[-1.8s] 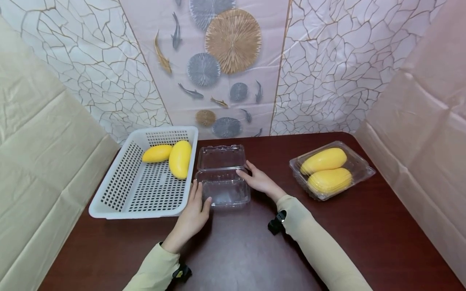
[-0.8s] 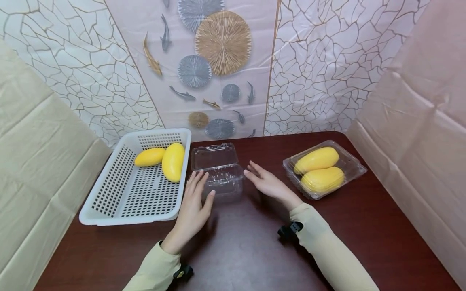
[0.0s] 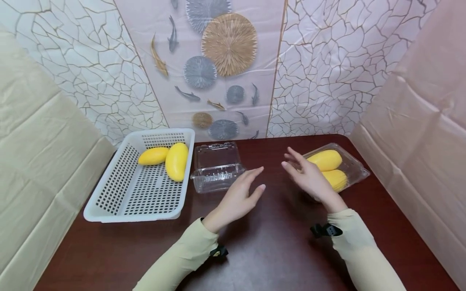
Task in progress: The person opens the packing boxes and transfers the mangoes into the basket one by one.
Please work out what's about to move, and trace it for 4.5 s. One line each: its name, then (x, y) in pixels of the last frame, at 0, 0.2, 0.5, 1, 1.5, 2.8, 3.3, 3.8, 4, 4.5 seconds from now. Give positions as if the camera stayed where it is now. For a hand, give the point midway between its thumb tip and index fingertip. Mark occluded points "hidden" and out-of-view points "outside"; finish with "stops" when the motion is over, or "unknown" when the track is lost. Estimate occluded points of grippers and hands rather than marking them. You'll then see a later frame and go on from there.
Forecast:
large clear plastic clamshell box: (330, 170) (330, 170) (330, 170) (323, 172) (310, 172) (290, 172) stops
plump yellow mango: (330, 180) (330, 180) (330, 180) (325, 181) (311, 182) (287, 181) stops
long yellow mango: (322, 161) (322, 161) (322, 161) (319, 162) (310, 162) (291, 163) stops
left hand: (268, 176) (275, 173) (279, 173) (289, 178) (289, 179) (267, 177) stops
right hand: (288, 155) (307, 151) (337, 148) (351, 159) (339, 163) (314, 176) stops

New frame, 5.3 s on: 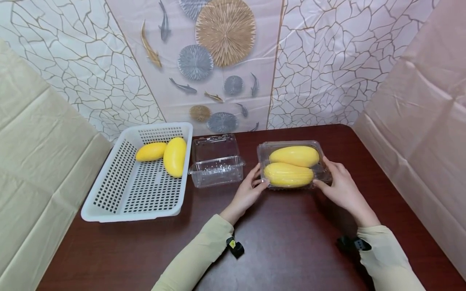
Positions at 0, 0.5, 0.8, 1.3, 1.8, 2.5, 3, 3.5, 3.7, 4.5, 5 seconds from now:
plump yellow mango: (289, 175) (289, 174) (288, 175) (288, 175) (289, 174) (289, 174) (289, 175) (285, 179) (283, 182) stops
long yellow mango: (294, 156) (294, 156) (294, 156) (294, 156) (294, 156) (295, 156) (294, 157) (291, 161) (289, 162) stops
left hand: (269, 171) (268, 171) (268, 171) (268, 172) (268, 172) (269, 172) (268, 172) (265, 178) (263, 181) (263, 187) (263, 186)
right hand: (323, 169) (323, 167) (322, 166) (323, 164) (324, 165) (325, 167) (325, 166) (325, 161) (324, 155) (322, 123) (315, 125)

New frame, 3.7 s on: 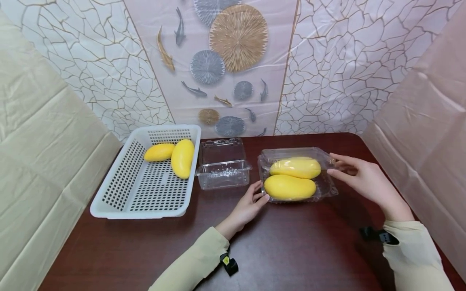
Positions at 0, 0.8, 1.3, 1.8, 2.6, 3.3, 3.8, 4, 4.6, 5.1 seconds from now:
large clear plastic clamshell box: (296, 175) (294, 170) (294, 169) (292, 169) (291, 170) (290, 170) (288, 170) stops
left hand: (270, 186) (269, 192) (269, 192) (269, 192) (268, 191) (269, 193) (267, 190) (267, 190) (264, 190) (261, 197)
right hand: (332, 163) (331, 131) (324, 133) (317, 140) (314, 148) (326, 166) (319, 168) (317, 168) (316, 174) (316, 174)

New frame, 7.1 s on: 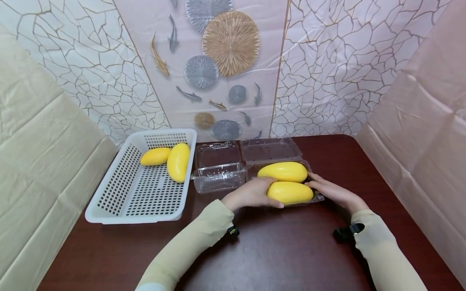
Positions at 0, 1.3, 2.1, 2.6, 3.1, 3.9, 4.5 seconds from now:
plump yellow mango: (288, 192) (285, 184) (262, 163) (235, 148) (197, 145) (162, 148) (152, 153)
left hand: (285, 195) (283, 186) (260, 165) (233, 150) (197, 147) (163, 153) (153, 157)

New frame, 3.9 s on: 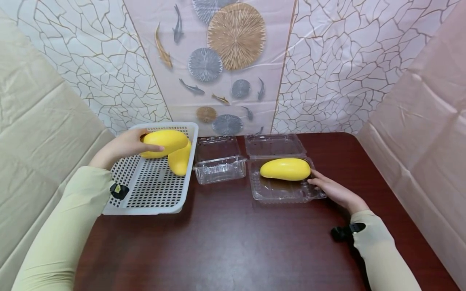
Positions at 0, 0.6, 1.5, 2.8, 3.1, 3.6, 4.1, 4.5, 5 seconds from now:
plump yellow mango: (165, 141) (154, 147) (146, 164) (147, 168) (147, 168) (139, 176) stops
left hand: (165, 147) (155, 151) (149, 163) (152, 166) (155, 162) (147, 168) (145, 165) (147, 161) (160, 147)

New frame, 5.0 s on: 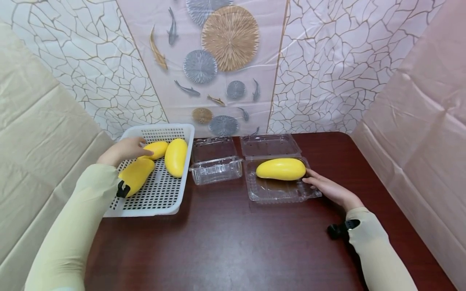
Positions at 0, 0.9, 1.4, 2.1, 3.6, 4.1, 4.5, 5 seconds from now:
left hand: (156, 148) (199, 124) (231, 125) (258, 138) (277, 166) (283, 170) (289, 169) (290, 170)

